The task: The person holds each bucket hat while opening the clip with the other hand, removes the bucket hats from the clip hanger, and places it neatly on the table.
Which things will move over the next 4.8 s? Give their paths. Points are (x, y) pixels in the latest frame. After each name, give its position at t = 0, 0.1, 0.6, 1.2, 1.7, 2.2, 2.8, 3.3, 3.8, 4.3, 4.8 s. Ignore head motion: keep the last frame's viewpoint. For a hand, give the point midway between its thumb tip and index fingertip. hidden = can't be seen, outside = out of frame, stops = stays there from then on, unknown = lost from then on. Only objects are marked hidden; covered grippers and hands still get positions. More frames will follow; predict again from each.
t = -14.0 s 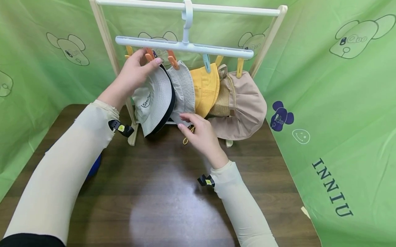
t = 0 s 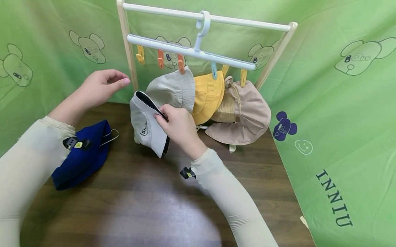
white bucket hat with black lining: (148, 124) (149, 124) (147, 125) (146, 125) (140, 128) (135, 133) (126, 138) (107, 138) (113, 154) (119, 162) (127, 164)
left hand: (140, 78) (138, 80) (125, 94) (110, 107) (103, 106) (105, 107) (99, 108) (86, 110) (80, 110) stops
right hand: (168, 116) (168, 116) (165, 117) (163, 116) (157, 117) (150, 124) (140, 130) (128, 143) (131, 158) (136, 171) (145, 178)

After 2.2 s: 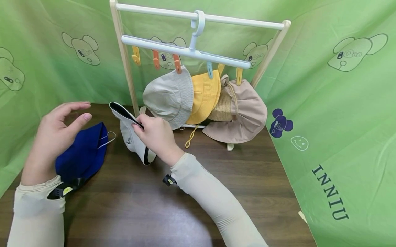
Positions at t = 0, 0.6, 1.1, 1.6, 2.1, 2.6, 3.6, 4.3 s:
white bucket hat with black lining: (132, 134) (123, 140) (104, 141) (110, 156) (117, 164) (124, 166) (125, 156) (122, 160)
left hand: (101, 109) (95, 111) (82, 113) (75, 113) (74, 114) (76, 114) (80, 116) (89, 117)
right hand: (147, 125) (137, 131) (126, 145) (129, 160) (135, 172) (143, 180) (138, 169) (131, 176)

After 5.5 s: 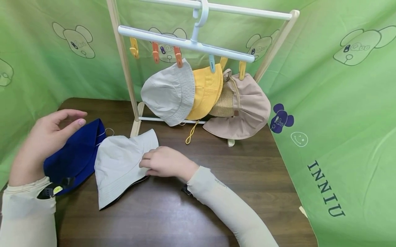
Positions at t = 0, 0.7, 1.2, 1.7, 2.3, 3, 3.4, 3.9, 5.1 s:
left hand: (95, 118) (101, 120) (105, 121) (111, 123) (124, 125) (152, 111) (165, 98) (176, 88) unknown
right hand: (157, 170) (173, 158) (187, 153) (193, 148) (200, 141) (203, 138) (205, 136) (207, 131) unknown

